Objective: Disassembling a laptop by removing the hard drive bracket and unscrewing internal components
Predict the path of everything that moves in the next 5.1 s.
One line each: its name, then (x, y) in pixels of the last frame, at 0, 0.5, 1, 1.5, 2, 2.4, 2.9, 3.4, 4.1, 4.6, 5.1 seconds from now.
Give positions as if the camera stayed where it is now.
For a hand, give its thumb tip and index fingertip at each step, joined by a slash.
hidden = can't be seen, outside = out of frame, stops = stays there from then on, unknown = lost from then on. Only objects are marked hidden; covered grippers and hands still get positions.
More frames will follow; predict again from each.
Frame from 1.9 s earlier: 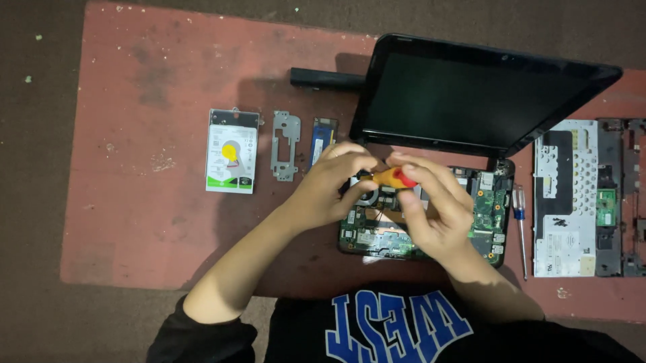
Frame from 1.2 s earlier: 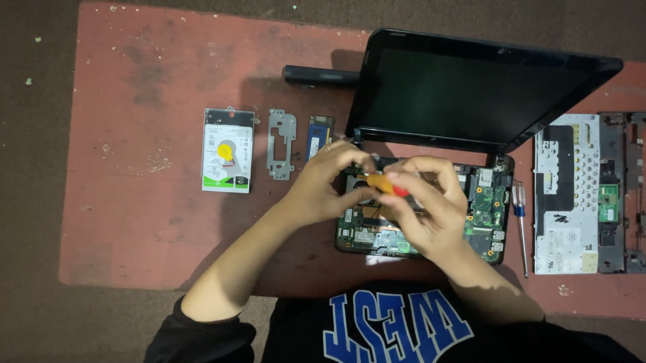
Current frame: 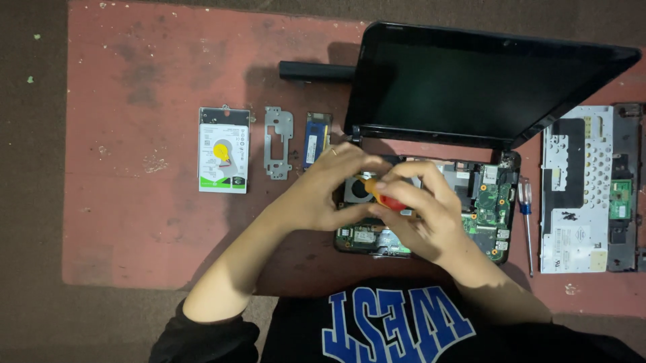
yellow screwdriver with red cap: (381, 194) (383, 192) (398, 169) (404, 178) (393, 183) (371, 181) (371, 165) (367, 165) (379, 170) (388, 165) (400, 179)
left hand: (383, 211)/(386, 173) (369, 203)/(366, 159) (352, 182)/(354, 141) (352, 187)/(356, 151) (353, 185)/(354, 159) stops
right hand: (371, 205)/(378, 187) (377, 205)/(384, 184) (406, 175)/(403, 163) (420, 187)/(416, 191) (409, 193)/(399, 199) (388, 198)/(379, 194) (365, 174)/(368, 147) (362, 176)/(367, 141) (391, 179)/(378, 179) (400, 164)/(425, 157) (395, 183)/(425, 178)

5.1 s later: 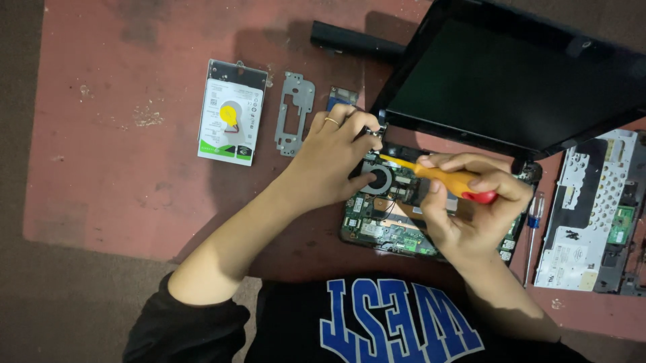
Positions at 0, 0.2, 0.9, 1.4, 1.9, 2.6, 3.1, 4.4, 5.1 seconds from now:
yellow screwdriver with red cap: (442, 178) (445, 181) (419, 190) (439, 179) (437, 181) (437, 188) (436, 186) (510, 227) (531, 236)
left hand: (373, 178)/(376, 145) (373, 180)/(376, 147) (374, 180)/(375, 149) (372, 180)/(374, 148) (373, 181)/(375, 148) (372, 180)/(375, 150) (371, 178)/(375, 152) (338, 129)/(336, 127) (274, 182)/(261, 182)
right hand: (433, 181)/(476, 182) (435, 183)/(480, 186) (413, 192)/(447, 187) (438, 184)/(475, 161) (437, 185)/(473, 165) (436, 195)/(478, 179) (424, 195)/(445, 181) (495, 221)/(546, 225) (527, 234)/(570, 234)

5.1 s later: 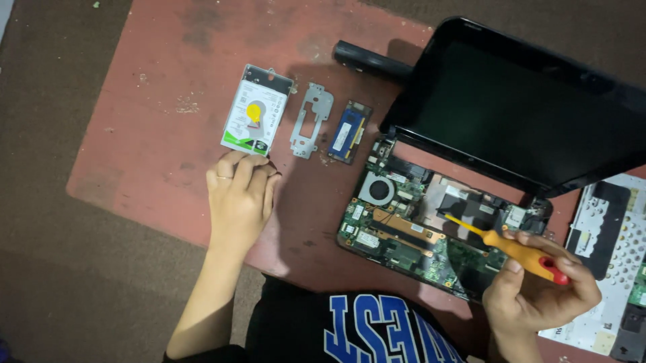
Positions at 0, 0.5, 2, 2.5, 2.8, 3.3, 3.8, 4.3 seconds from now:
yellow screwdriver with red cap: (510, 248) (513, 251) (618, 275) (543, 288) (547, 289) (541, 250) stops
left hand: (279, 173)/(268, 173) (270, 174)/(271, 174) (367, 193)/(371, 186) (375, 188)/(381, 194) (362, 177)/(372, 179) (352, 194)/(375, 175) (382, 210)/(387, 200) (373, 214)/(383, 180)
right hand: (517, 258)/(560, 261) (514, 261)/(562, 260) (624, 252)/outside (540, 257)/(551, 231) (565, 252)/(575, 237) (507, 239)/(503, 233) (510, 231)/(510, 228) (398, 251)/(410, 221)

